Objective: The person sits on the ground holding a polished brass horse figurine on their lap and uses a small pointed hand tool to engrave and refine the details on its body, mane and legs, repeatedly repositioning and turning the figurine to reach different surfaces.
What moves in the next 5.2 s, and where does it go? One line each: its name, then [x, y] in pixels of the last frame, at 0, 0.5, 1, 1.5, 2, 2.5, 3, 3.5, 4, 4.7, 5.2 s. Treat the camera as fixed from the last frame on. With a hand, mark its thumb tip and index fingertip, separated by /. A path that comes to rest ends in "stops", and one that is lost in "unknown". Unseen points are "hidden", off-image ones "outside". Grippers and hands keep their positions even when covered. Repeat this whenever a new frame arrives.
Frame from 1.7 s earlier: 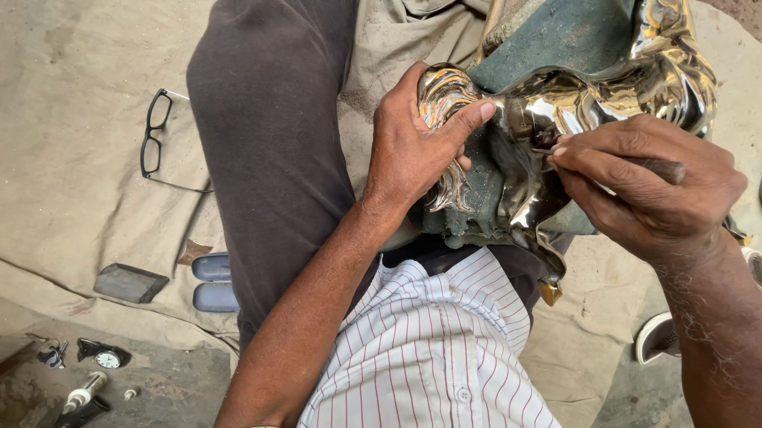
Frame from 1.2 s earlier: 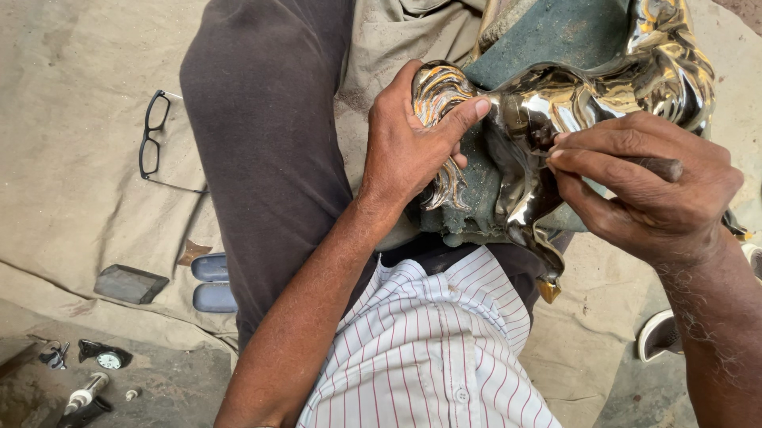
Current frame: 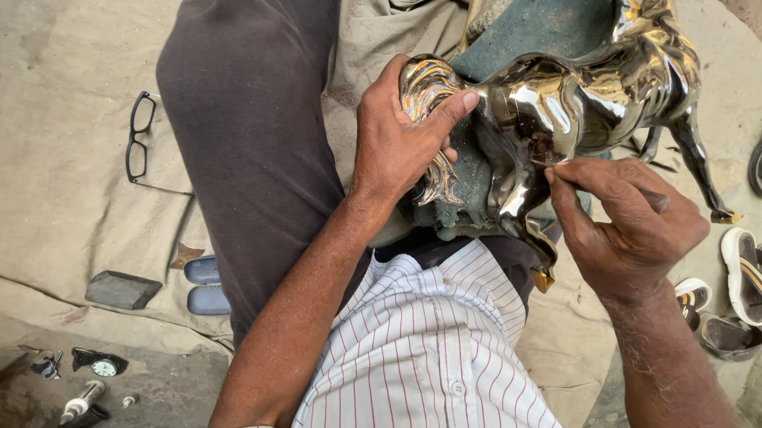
small pointed engraving tool: [601, 184] [600, 215] [592, 231] [582, 226] [585, 239] [582, 216] [579, 213] [583, 212] [585, 218] [607, 172] [609, 139]
left hand: [472, 95]/[444, 76] [466, 95]/[440, 77] [473, 109]/[448, 103] [463, 107]/[441, 99] [468, 109]/[441, 101] [465, 77]/[439, 57] [460, 79]/[434, 55] [457, 77]/[431, 55] [454, 75]/[427, 60] [456, 107]/[430, 101] [458, 108]/[434, 104]
right hand: [553, 170]/[563, 165] [558, 199]/[570, 193] [561, 215]/[576, 211] [552, 210]/[566, 207] [547, 224]/[562, 218] [537, 214]/[554, 204] [530, 212]/[545, 204] [533, 224]/[542, 209] [544, 221]/[558, 211] [558, 165]/[584, 154] [549, 147]/[564, 136]

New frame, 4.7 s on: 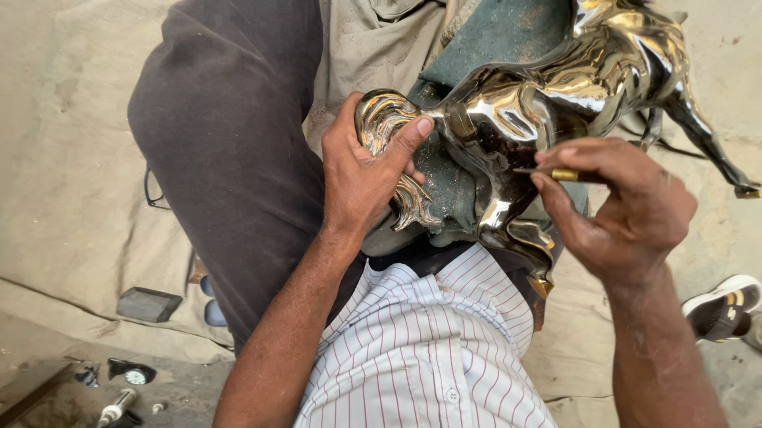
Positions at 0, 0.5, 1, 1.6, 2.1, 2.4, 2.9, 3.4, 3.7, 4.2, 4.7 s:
polished brass horse figurine: [574, 100] [562, 96] [560, 95] [559, 103] [556, 101] [564, 106] [579, 110] [579, 108] [581, 111] [567, 108] [566, 103]
small pointed engraving tool: [581, 176] [577, 142] [571, 140] [570, 149] [583, 163] [594, 186] [597, 189] [606, 224] [598, 225] [587, 247] [576, 243]
right hand: [533, 170]/[555, 159] [520, 153]/[531, 143] [518, 156]/[525, 138] [521, 163]/[524, 149] [534, 166]/[534, 162] [536, 179]/[551, 175] [544, 178]/[559, 179] [559, 207]/[574, 209] [550, 204]/[565, 212] [555, 227]/[569, 224] [552, 224]/[562, 222]

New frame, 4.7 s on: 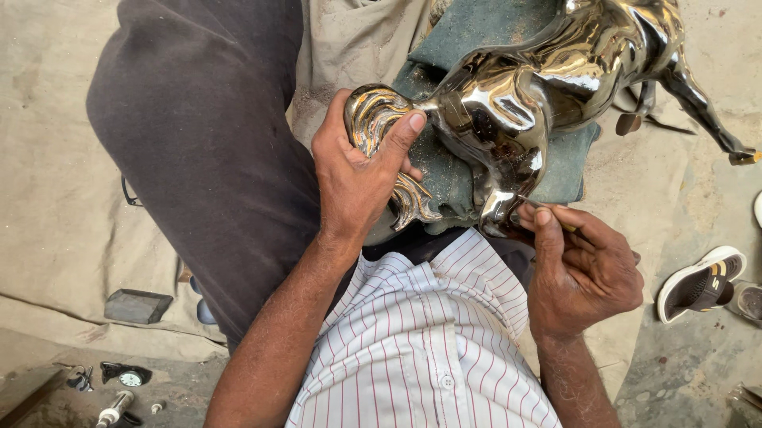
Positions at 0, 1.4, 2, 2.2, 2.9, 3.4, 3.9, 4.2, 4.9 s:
polished brass horse figurine: [564, 86] [564, 87] [570, 84] [564, 104] [524, 183] [520, 178] [513, 181] [510, 183] [516, 176]
small pointed engraving tool: [574, 229] [572, 228] [678, 150] [663, 207] [605, 165] [590, 133] [586, 142] [583, 151] [582, 138]
left hand: [418, 117]/[395, 109] [416, 119]/[393, 110] [405, 100]/[388, 93] [406, 67]/[389, 53] [432, 57]/[421, 18] [437, 59]/[427, 14] [439, 56]/[424, 20] stops
right hand: [549, 211]/[559, 209] [544, 213]/[553, 213] [648, 160]/[655, 147] [626, 215]/[629, 206] [566, 170]/[579, 161] [541, 131]/[559, 118] [540, 137]/[555, 122] [539, 147]/[550, 138] [545, 134]/[559, 122]

